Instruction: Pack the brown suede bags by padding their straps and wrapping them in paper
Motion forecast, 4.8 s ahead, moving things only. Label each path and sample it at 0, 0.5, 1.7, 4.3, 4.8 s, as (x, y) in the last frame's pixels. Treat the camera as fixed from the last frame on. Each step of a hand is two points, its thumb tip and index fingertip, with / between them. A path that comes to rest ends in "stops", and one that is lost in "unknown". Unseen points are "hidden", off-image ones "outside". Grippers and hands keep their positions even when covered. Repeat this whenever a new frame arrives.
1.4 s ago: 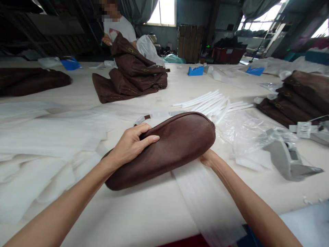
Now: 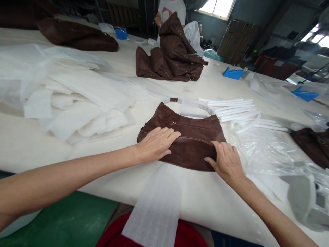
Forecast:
brown suede handbag: (184, 139) (187, 137) (187, 138) (176, 129) (179, 132)
white wrapping sheet: hidden hidden hidden (145, 80) (140, 87)
left hand: (168, 152)/(177, 137) (170, 144)/(175, 137) (153, 142)/(161, 138) (181, 149)/(189, 141) unknown
right hand: (208, 154)/(211, 144) (197, 160)/(188, 148) (214, 155)/(214, 146) (175, 107)/(172, 102) (144, 85)/(146, 82)

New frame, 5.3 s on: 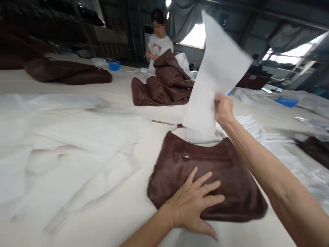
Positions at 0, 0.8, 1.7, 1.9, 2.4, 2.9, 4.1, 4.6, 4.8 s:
brown suede handbag: (206, 178) (195, 180) (211, 180) (218, 182) (220, 178) (218, 172) hidden hidden hidden
white wrapping sheet: (173, 134) (256, 167) (271, 235) outside (232, 240) (206, 210) (271, 220) stops
white foam tube: hidden hidden hidden hidden hidden hidden (281, 143) (270, 140) (273, 142)
left hand: (217, 239)/(225, 200) (220, 223)/(221, 191) (212, 206)/(221, 198) (208, 193)/(214, 187) (212, 197)/(213, 194) (213, 199)/(210, 191) unknown

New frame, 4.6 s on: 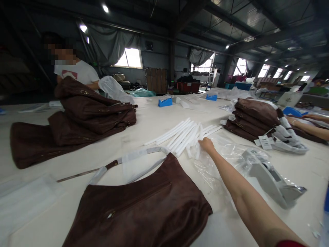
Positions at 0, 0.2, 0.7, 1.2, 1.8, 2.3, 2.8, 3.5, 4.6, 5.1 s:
brown suede handbag: hidden hidden (138, 232) (142, 228) (137, 231) (146, 232) (149, 235) (144, 235) (141, 231) (144, 244)
long white wrapping strip: (135, 165) (135, 165) (135, 165) (135, 165) (135, 165) (135, 165) (135, 165) (135, 165) (135, 165) (141, 191)
white wrapping sheet: (221, 230) (221, 230) outside outside outside outside outside outside stops
white foam tube: (199, 141) (200, 142) (293, 205) outside outside hidden hidden hidden hidden hidden
right hand: (199, 135)/(201, 133) (201, 132)/(202, 131) (285, 190)/(284, 186) outside outside outside outside outside (134, 151)/(136, 153) (150, 198)/(136, 196)

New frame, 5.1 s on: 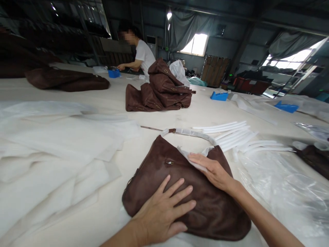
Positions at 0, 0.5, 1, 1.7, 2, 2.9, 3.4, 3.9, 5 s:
long white wrapping strip: (193, 158) (189, 171) (190, 173) outside outside (187, 186) (183, 184) (186, 178) hidden
left hand: (181, 226)/(195, 204) (183, 220)/(185, 195) (187, 219)/(191, 188) (188, 220)/(192, 189) (185, 219)/(191, 189) (177, 187)/(177, 194) (176, 180)/(168, 193) (188, 188)/(192, 168) unknown
right hand: (199, 166)/(189, 158) (201, 187)/(186, 182) (209, 221)/(193, 205) outside outside (187, 215)/(187, 192) (169, 200)/(180, 174) (182, 195)/(181, 171) outside

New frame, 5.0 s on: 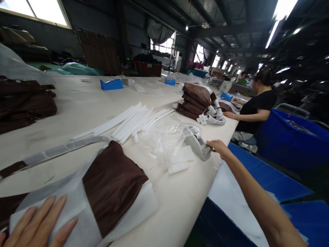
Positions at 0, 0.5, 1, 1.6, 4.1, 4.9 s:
long white wrapping strip: hidden hidden (63, 236) (64, 242) (63, 234) outside
piece of clear tape: (205, 143) (217, 146) (210, 165) (44, 205) hidden hidden
piece of clear tape: hidden hidden hidden hidden (214, 163) (3, 225)
right hand: (204, 140)/(206, 145) (216, 145)/(217, 148) (209, 164)/(213, 171) (59, 206)/(67, 204) (213, 161)/(216, 167) (34, 214)/(35, 215)

